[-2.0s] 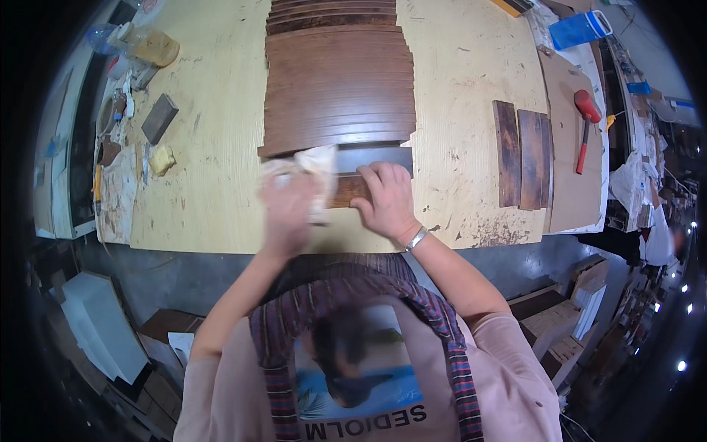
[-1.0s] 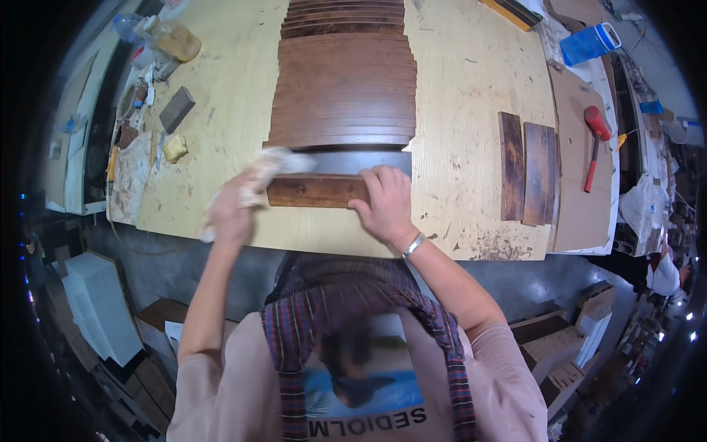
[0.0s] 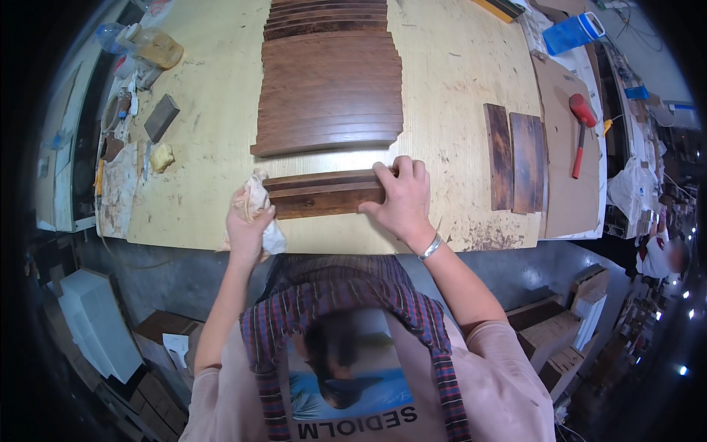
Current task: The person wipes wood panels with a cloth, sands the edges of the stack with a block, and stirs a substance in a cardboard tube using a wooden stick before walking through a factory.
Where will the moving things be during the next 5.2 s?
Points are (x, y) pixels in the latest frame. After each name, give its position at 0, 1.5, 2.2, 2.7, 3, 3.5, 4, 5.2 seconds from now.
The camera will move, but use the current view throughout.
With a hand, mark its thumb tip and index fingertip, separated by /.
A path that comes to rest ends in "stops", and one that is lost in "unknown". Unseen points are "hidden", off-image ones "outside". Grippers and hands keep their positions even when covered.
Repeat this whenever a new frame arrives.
stained white cloth: (258, 215) (198, 181) stops
stack of brown wood panels: (329, 86) (332, 65) (331, 72) (331, 46) (335, 65) (336, 79) (351, 114) (321, 86)
left hand: (270, 207)/(253, 182) (263, 135)/(239, 105) (332, 85)/(328, 57) (333, 32)/(338, 15) outside outside (241, 146)/(243, 157) outside
right hand: (368, 208)/(380, 169) (346, 168)/(354, 120) (341, 201)/(349, 151) (336, 163)/(352, 104) (333, 195)/(358, 194) (361, 172)/(378, 174) (446, 90)/(468, 88) (342, 7)/(356, 6)

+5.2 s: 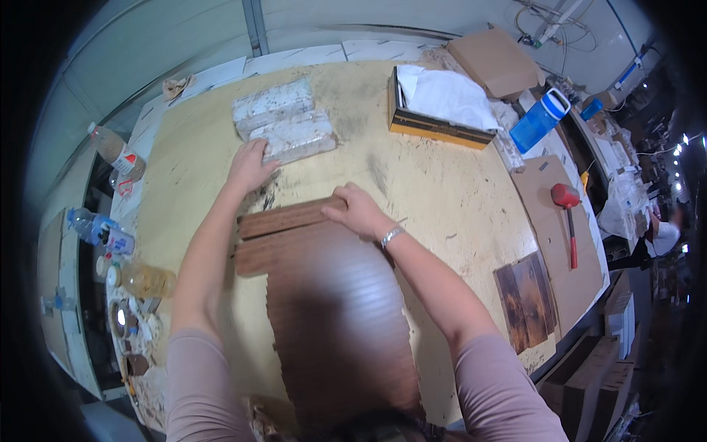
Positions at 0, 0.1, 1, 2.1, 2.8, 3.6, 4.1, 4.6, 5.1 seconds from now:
white wrapped brick: (294, 138) (291, 139) (287, 170) stops
left hand: (276, 163)/(267, 138) (285, 155)/(274, 123) (241, 214)/(243, 202) (247, 218)/(246, 205) (304, 253)/(281, 214) (317, 276)/(297, 233) (337, 333)/(317, 285) (343, 364)/(330, 320) (360, 405)/(343, 363)
right hand: (324, 211)/(337, 201) (322, 215)/(333, 200) (358, 209)/(352, 189) (346, 191)/(352, 175) (327, 234)/(339, 192) (328, 252)/(334, 207) (355, 307)/(358, 258) (362, 339)/(365, 292) (375, 376)/(380, 332)

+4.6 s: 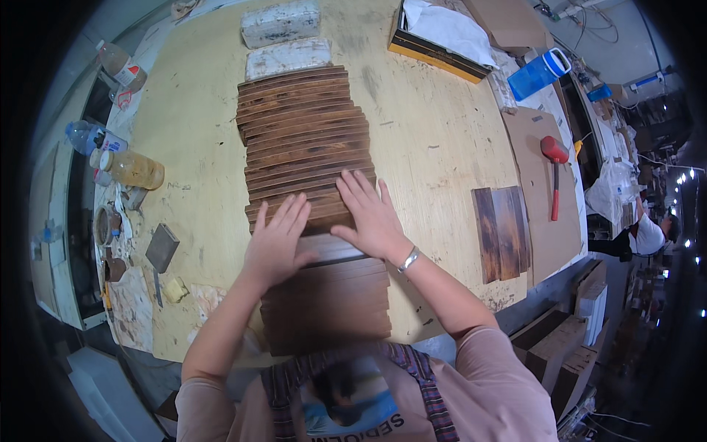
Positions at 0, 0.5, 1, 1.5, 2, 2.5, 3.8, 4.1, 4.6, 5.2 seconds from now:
stack of brown wood panels: (313, 199) (312, 202) (312, 206) (314, 215) (311, 190) (308, 182) (307, 187) (310, 196) stops
dark grey sanding block: (161, 248) (161, 248) (161, 248) (161, 248) (161, 248) (161, 248) (161, 248) (161, 248) (209, 213) (385, 250)
left hand: (313, 256)/(305, 204) (325, 305)/(313, 253) (319, 338)/(312, 297) (241, 241)/(226, 208) (233, 116)/(243, 114) (247, 99)/(243, 92) (187, 271)/(171, 248) (186, 287)/(170, 266) (215, 238)/(199, 211) (355, 247)/(378, 236)
right hand: (335, 230)/(343, 180) (343, 273)/(353, 222) (360, 330)/(365, 282) (384, 223)/(398, 187) (369, 92)/(357, 102) (345, 74)/(348, 72) (325, 78)/(345, 67) (373, 92)/(383, 88) (367, 332)/(391, 275) (352, 326)/(382, 277)

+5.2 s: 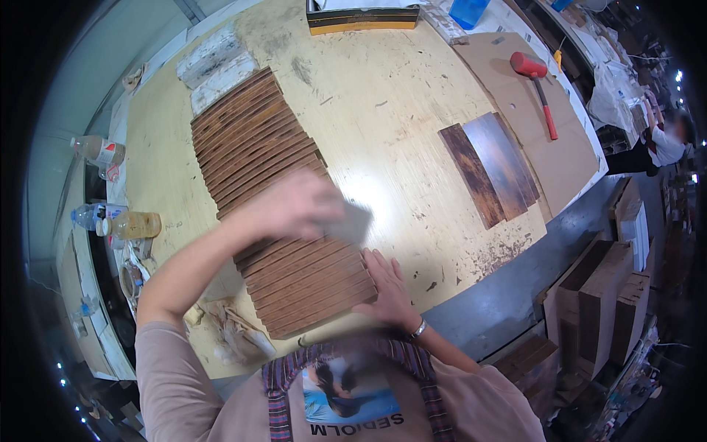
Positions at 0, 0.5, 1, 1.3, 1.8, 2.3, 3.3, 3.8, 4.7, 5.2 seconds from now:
dark grey sanding block: (347, 221) (254, 71) (214, 110) (192, 232) stops
left hand: (320, 227)/(337, 210) (249, 88)/(245, 70) (214, 128)/(204, 111) (195, 249)/(179, 236) (250, 217)/(230, 191) (227, 263)/(204, 243) (267, 214)/(235, 191) (288, 265)/(259, 234) (248, 291)/(252, 272) (219, 314)/(202, 306)
right hand: (353, 307)/(369, 250) (361, 292)/(377, 239) (314, 169)/(324, 139) (316, 165)/(318, 143) (313, 139)/(308, 143) (345, 191)/(353, 171) (293, 199)/(294, 155) (312, 221)/(316, 174) (336, 242)/(346, 201) (378, 288)/(393, 227)

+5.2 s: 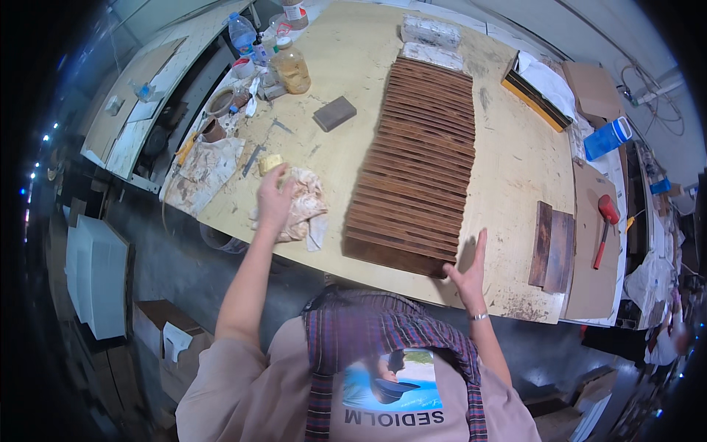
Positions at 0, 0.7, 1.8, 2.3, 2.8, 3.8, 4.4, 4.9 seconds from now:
small yellow sponge: (271, 165) (366, 187) (393, 203) (450, 215) (425, 186) (417, 219) (451, 235) (408, 227)
left hand: (295, 183)/(287, 165) (354, 191)/(355, 185) (386, 204)/(407, 196) (436, 222)/(447, 205) (421, 193)/(422, 174) (401, 225)/(400, 211) (433, 236)/(440, 221) (384, 229)/(408, 220)
right hand: (443, 265)/(484, 231) (424, 264)/(461, 236) (418, 259)/(456, 230) unknown

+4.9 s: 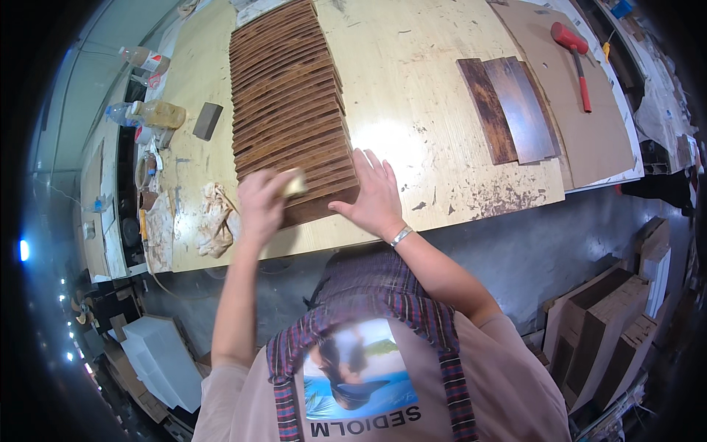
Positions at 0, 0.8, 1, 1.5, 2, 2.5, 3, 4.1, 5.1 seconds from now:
small yellow sponge: (292, 183) (304, 205) (220, 232) (225, 214) (247, 207) (227, 204) (257, 172) (287, 135) (334, 105)
left hand: (277, 198)/(289, 176) (285, 218)/(296, 198) (223, 241)/(221, 220) (222, 220)/(216, 208) (242, 214)/(249, 195) (229, 210)/(237, 192) (243, 178)/(250, 160) (277, 147)/(277, 130) (316, 112)/(313, 94)

